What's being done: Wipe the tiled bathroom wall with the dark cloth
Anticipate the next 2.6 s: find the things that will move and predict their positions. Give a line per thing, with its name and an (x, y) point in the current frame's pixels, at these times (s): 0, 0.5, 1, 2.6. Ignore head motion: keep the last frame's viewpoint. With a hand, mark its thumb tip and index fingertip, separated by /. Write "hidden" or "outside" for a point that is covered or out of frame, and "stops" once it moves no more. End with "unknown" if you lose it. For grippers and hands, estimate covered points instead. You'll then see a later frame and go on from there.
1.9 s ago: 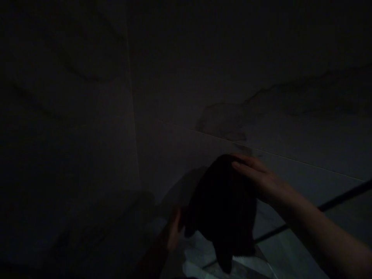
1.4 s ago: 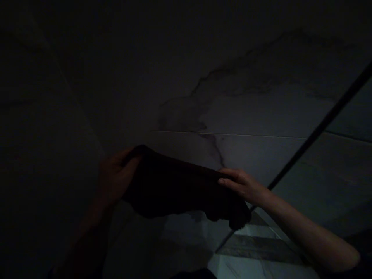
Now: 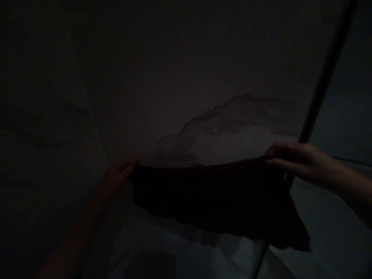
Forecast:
dark cloth: (218, 199) (208, 209) (182, 251) (150, 249)
right hand: (274, 159)/(273, 160) (283, 175)/(278, 171) (210, 234)/(213, 238) (170, 229)/(163, 210)

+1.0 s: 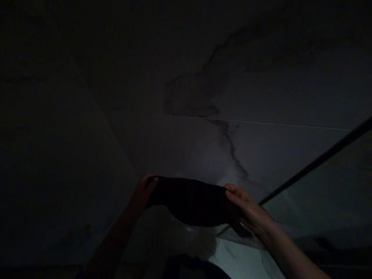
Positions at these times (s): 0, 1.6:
dark cloth: (192, 201) (162, 203)
left hand: (160, 179)/(158, 178) (167, 162)/(171, 169)
right hand: (223, 191)/(222, 193) (183, 188)/(173, 168)

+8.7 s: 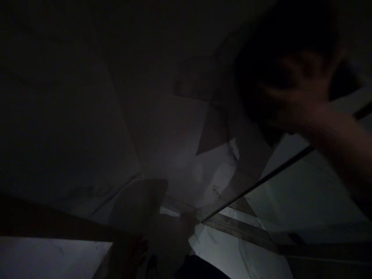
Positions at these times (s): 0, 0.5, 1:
dark cloth: (285, 54) (238, 178) (193, 144)
left hand: (141, 239)/(141, 238) (184, 271)/(177, 265) outside
right hand: (255, 106)/(251, 92) (242, 179)/(230, 180) (194, 156)/(183, 151)

